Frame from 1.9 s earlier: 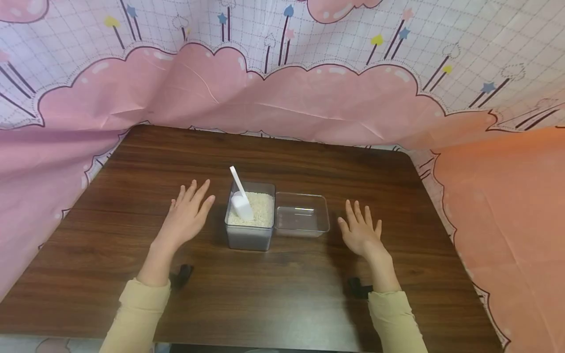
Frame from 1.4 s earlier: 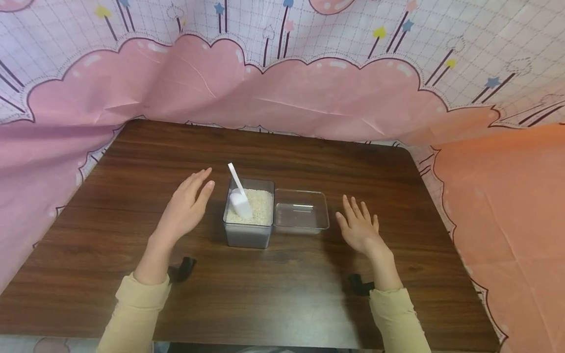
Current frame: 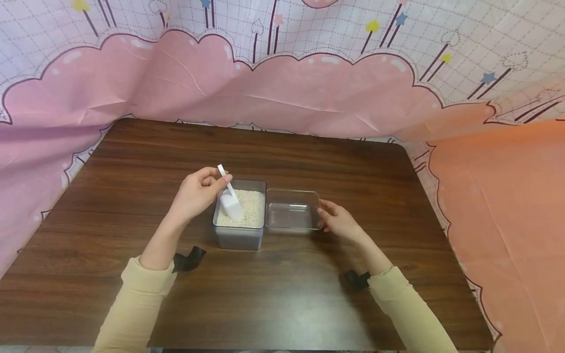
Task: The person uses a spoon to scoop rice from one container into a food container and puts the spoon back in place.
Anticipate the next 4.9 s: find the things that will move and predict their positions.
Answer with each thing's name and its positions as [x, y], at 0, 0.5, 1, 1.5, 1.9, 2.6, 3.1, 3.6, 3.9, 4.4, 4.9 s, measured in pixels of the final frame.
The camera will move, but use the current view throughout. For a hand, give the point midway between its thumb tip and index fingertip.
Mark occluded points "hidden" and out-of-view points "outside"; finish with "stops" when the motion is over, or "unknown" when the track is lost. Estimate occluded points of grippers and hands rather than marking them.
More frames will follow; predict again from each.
white plastic scoop: [230, 195] [226, 195] [225, 193] [223, 189] [224, 192] [224, 196] [221, 196] [221, 196] [220, 194] stops
left hand: [233, 176] [230, 180] [226, 177] [222, 173] [219, 179] [217, 187] [210, 187] [207, 187] [205, 187] [202, 184] [199, 186]

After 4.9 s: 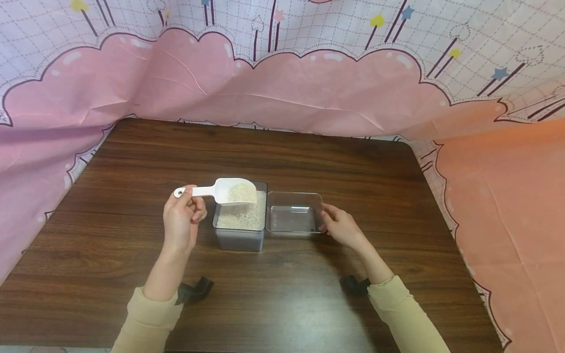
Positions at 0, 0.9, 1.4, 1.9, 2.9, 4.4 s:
white plastic scoop: [217, 191] [250, 181] [264, 185] [268, 185] [272, 184] [238, 172]
left hand: [199, 187] [230, 176] [246, 176] [255, 175] [264, 173] [219, 164]

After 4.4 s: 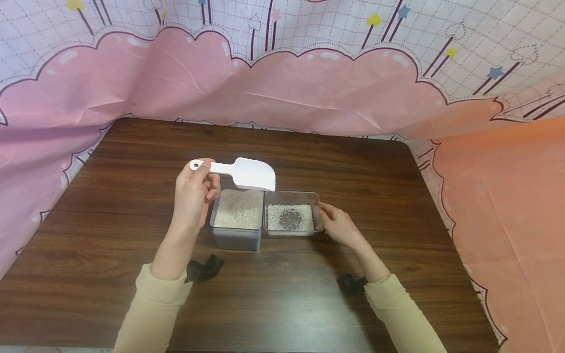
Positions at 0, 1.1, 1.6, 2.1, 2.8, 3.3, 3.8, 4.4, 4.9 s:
white plastic scoop: [235, 171] [218, 186] [222, 191] [226, 195] [229, 198] [221, 196] [218, 195] [215, 191] [213, 186]
left hand: [216, 163] [204, 177] [213, 181] [218, 187] [221, 191] [210, 188] [203, 188] [198, 186] [195, 181]

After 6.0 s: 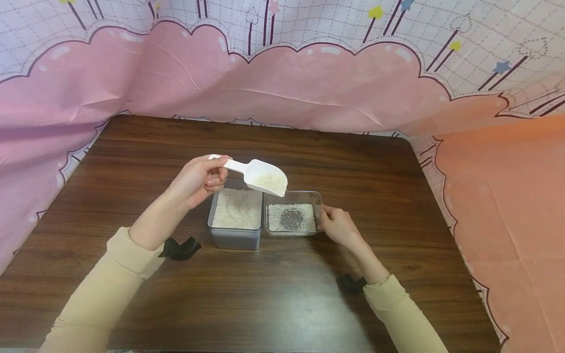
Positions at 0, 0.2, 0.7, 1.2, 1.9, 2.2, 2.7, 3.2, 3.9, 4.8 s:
white plastic scoop: [248, 171] [255, 174] [262, 173] [268, 176] [259, 168] [242, 161] [214, 169] [212, 185] [222, 194] [227, 201]
left hand: [235, 160] [242, 162] [253, 161] [263, 161] [247, 155] [224, 150] [198, 160] [201, 172] [215, 183] [224, 194]

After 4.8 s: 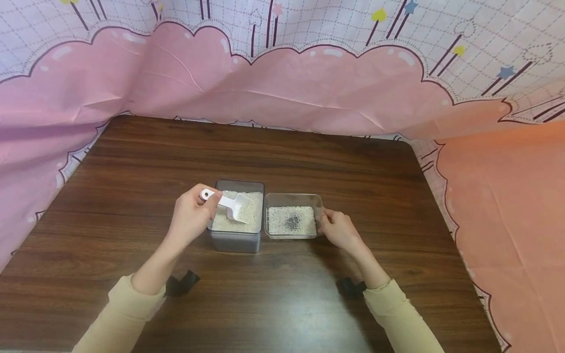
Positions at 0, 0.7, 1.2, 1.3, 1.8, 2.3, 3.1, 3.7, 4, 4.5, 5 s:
white plastic scoop: [228, 203] [222, 201] [218, 200] [217, 198] [211, 191] [228, 183] [264, 187] [275, 190] [271, 186] [249, 177] [221, 173]
left hand: [225, 196] [213, 192] [205, 192] [202, 191] [196, 185] [211, 179] [252, 179] [270, 179] [264, 177] [235, 169] [206, 165]

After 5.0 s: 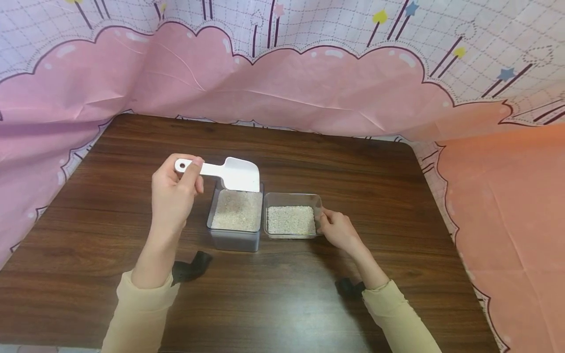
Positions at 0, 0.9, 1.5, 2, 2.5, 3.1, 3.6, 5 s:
white plastic scoop: [222, 172] [214, 191] [217, 200] [221, 202] [225, 204] [225, 205] [217, 202] [240, 180]
left hand: [207, 163] [204, 180] [210, 186] [214, 190] [221, 194] [218, 196] [204, 194] [223, 174]

